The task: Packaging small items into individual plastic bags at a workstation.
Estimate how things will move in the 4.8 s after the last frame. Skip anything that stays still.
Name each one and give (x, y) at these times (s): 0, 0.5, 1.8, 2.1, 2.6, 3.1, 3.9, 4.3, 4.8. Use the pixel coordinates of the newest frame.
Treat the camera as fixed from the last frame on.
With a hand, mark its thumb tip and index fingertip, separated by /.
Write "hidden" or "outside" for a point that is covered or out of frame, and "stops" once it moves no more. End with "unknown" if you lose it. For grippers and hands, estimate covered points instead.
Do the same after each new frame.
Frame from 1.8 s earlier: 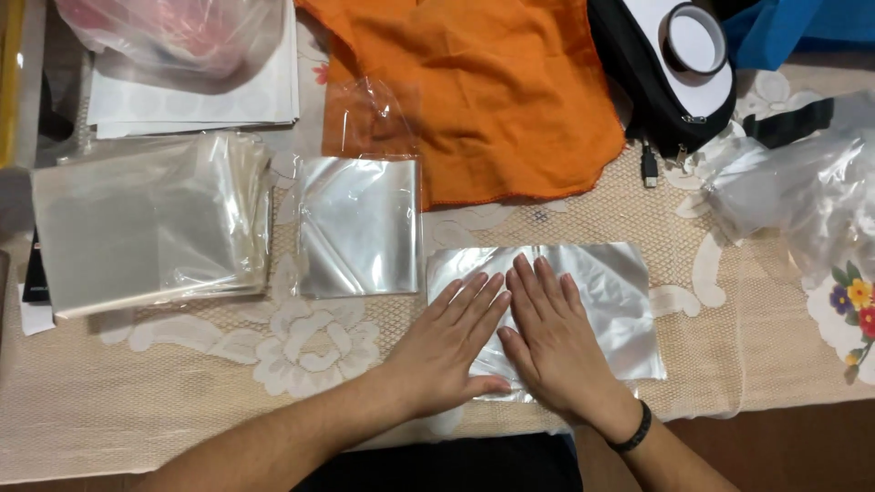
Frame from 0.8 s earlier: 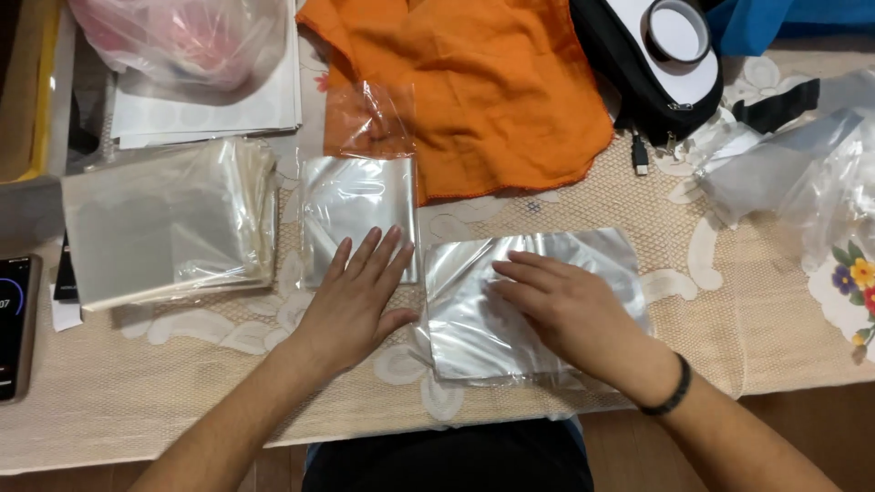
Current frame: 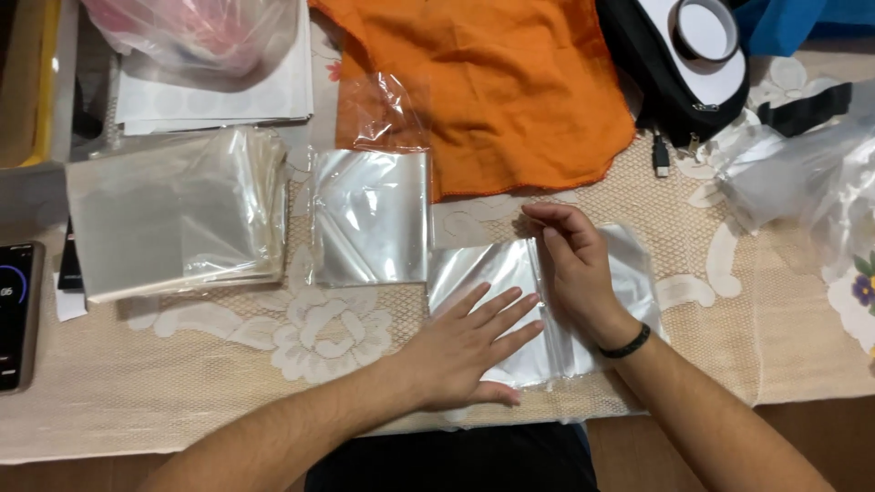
folded stack of clear plastic bags: (370, 217) (370, 217) (416, 267) (419, 264) (455, 263) (489, 297) (500, 284) (484, 283) (428, 261)
single clear plastic wrapper bag: (375, 180) (375, 180) (395, 264) (406, 263) (418, 257) (437, 287) (454, 280) (455, 276) (406, 257)
left hand: (522, 406)/(544, 323) (380, 288)/(377, 259) (319, 273)/(316, 266) (300, 281)/(298, 268) (314, 243)/(327, 231) (364, 290)/(327, 251) (451, 323)/(468, 249) (457, 296)/(483, 250) (395, 231)/(417, 217)
right hand: (549, 227)/(533, 209) (415, 246)/(427, 221) (502, 263)/(485, 248) (517, 255)/(489, 239) (532, 270)/(506, 240) (560, 294)/(524, 274) (564, 289)/(529, 261) (489, 275)/(466, 245) (492, 204)/(477, 182)

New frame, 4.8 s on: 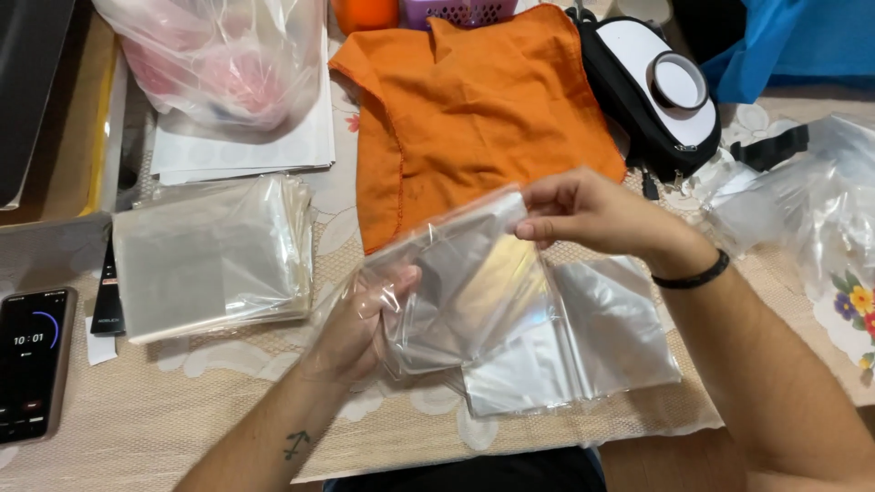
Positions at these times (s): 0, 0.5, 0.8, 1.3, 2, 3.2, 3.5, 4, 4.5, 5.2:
folded stack of clear plastic bags: (458, 290) (443, 270) (396, 287) (415, 327) (435, 310) (492, 140) (487, 129) (482, 148) (479, 140) (534, 152)
single clear plastic wrapper bag: (437, 287) (489, 223) (514, 169) (555, 155) (646, 110) (520, 127) stops
left hand: (431, 263)/(449, 250) (422, 261)/(430, 240) (371, 287)/(376, 271) (396, 306)/(395, 311) (409, 294)/(406, 296) (436, 124)/(443, 122) (445, 126)/(452, 115) (431, 139)/(447, 132) (433, 128)/(445, 121) (488, 128)/(489, 109)
right hand: (514, 237)/(498, 217) (541, 163)/(538, 160) (573, 104)/(566, 108) (595, 108)/(629, 69) (742, 56)/(723, 61) (516, 143)/(511, 129) (623, 8)/(613, 5) (596, 8)/outside outside/(662, 3) (547, 287)/(565, 172)

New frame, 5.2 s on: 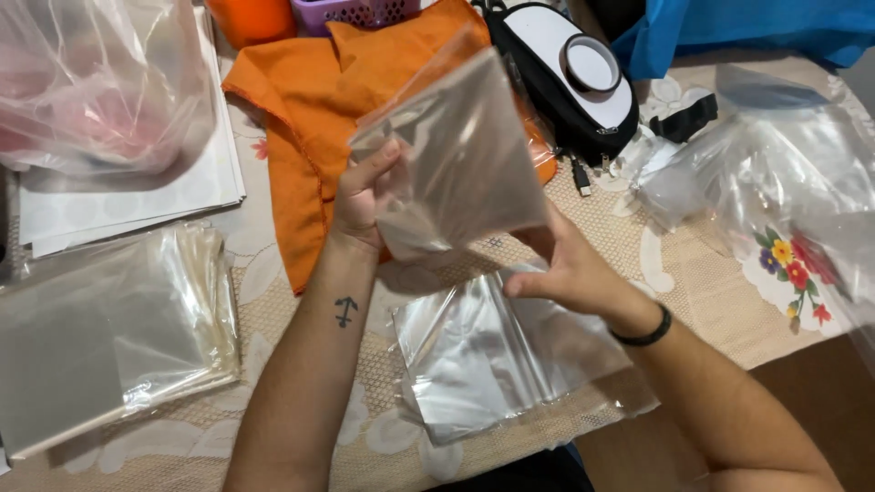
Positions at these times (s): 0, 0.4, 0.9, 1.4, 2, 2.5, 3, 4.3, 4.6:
folded stack of clear plastic bags: (454, 161) (524, 195) (500, 254) (435, 276) (391, 264) (373, 223) (398, 227) (529, 303) (523, 304)
left hand: (402, 142)/(400, 122) (461, 196)/(454, 180) (456, 286)/(471, 264) (401, 245)/(392, 236) (366, 261)/(360, 256) (359, 223)/(355, 236) (393, 226)/(389, 221) (467, 303)/(464, 275) (452, 389)/(399, 427)
right hand: (483, 306)/(485, 182) (534, 259)/(490, 230) (521, 248)/(518, 251) (439, 242)/(434, 250) (387, 271)/(390, 257) (395, 233)/(406, 226) (420, 285)/(441, 224) (480, 267)/(458, 243) (492, 263)/(482, 262)

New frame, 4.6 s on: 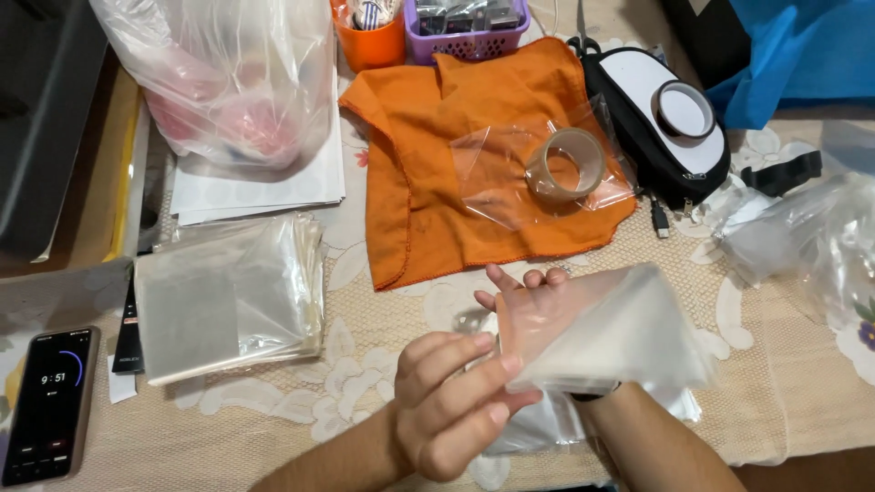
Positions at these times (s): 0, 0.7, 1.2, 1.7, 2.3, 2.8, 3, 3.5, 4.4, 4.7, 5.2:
folded stack of clear plastic bags: (602, 331) (597, 341) (589, 345) (591, 341) (589, 348) (569, 338) (544, 344) (480, 316) (483, 288) (454, 330) (501, 384)
left hand: (533, 395)/(488, 417) (501, 388)/(505, 393) (486, 364)/(497, 366) (512, 379)/(513, 375) (481, 374)/(482, 363) (470, 337)/(476, 325) (480, 399)/(481, 359) (427, 294)/(437, 277) (400, 305)/(422, 264) (398, 310)/(450, 286) (423, 393)/(480, 328)
right hand: (566, 288)/(559, 286) (595, 296)/(567, 287) (590, 310)/(568, 284) (578, 297)/(558, 282) (590, 319)/(561, 284) (597, 294)/(549, 282) (549, 329)/(531, 293) (519, 315)/(502, 274) (656, 256)/(523, 197) (517, 305)/(513, 296) (552, 368)/(545, 363)

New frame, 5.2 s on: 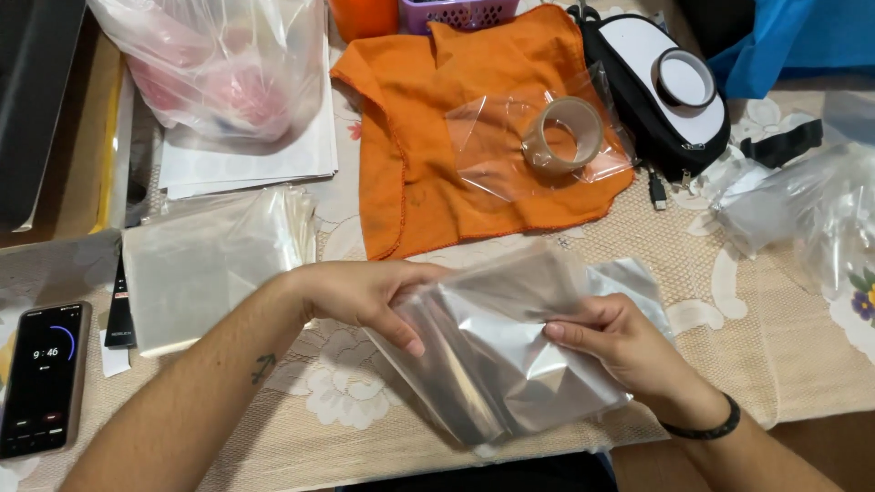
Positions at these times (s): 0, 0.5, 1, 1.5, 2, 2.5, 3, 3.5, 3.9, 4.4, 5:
folded stack of clear plastic bags: (499, 348) (461, 295) (555, 296) (547, 176) (613, 263) (560, 328) (552, 317) (546, 323) (557, 338) stops
left hand: (421, 355)/(477, 292) (372, 293)/(394, 251) (417, 264)/(420, 207) (449, 256)/(472, 206) (475, 335)/(480, 297) (484, 359)/(487, 330) (585, 412)/(584, 340) (483, 357)/(457, 324) (608, 289)/(584, 255) (654, 201)/(644, 273) (593, 348)/(536, 342)
right hand: (549, 333)/(542, 329) (541, 275)/(535, 267) (662, 306)/(648, 270) (582, 121)/(578, 162) (728, 252)/(712, 225) (641, 317)/(630, 302) (626, 317)/(609, 305) (617, 320)/(613, 307) (616, 323)/(618, 309) (618, 317)/(622, 307) (629, 330)/(622, 314)

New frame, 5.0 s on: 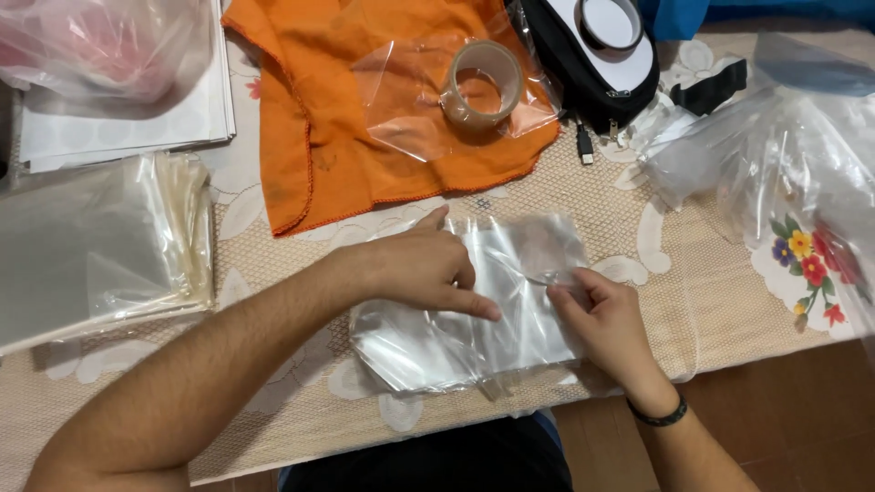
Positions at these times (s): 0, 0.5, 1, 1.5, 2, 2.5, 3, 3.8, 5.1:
folded stack of clear plastic bags: (472, 303) (475, 303) (474, 305) (474, 306) (449, 307) (395, 290) (397, 290) (390, 289) (390, 289)
left hand: (501, 317)/(450, 313) (431, 281)/(435, 215) (423, 277)/(419, 246) (426, 289)/(416, 267) (395, 277)/(408, 253) (345, 278)/(374, 175) (323, 331)/(344, 324) (321, 365)/(334, 285) (406, 294)/(410, 250)
right hand: (554, 296)/(549, 279) (553, 296)/(555, 285) (552, 293)/(556, 280) (552, 289)/(555, 275) (528, 294)/(532, 283) (480, 285)/(483, 266) (483, 282)/(501, 256) (349, 358)/(357, 302) (344, 354)/(327, 325)

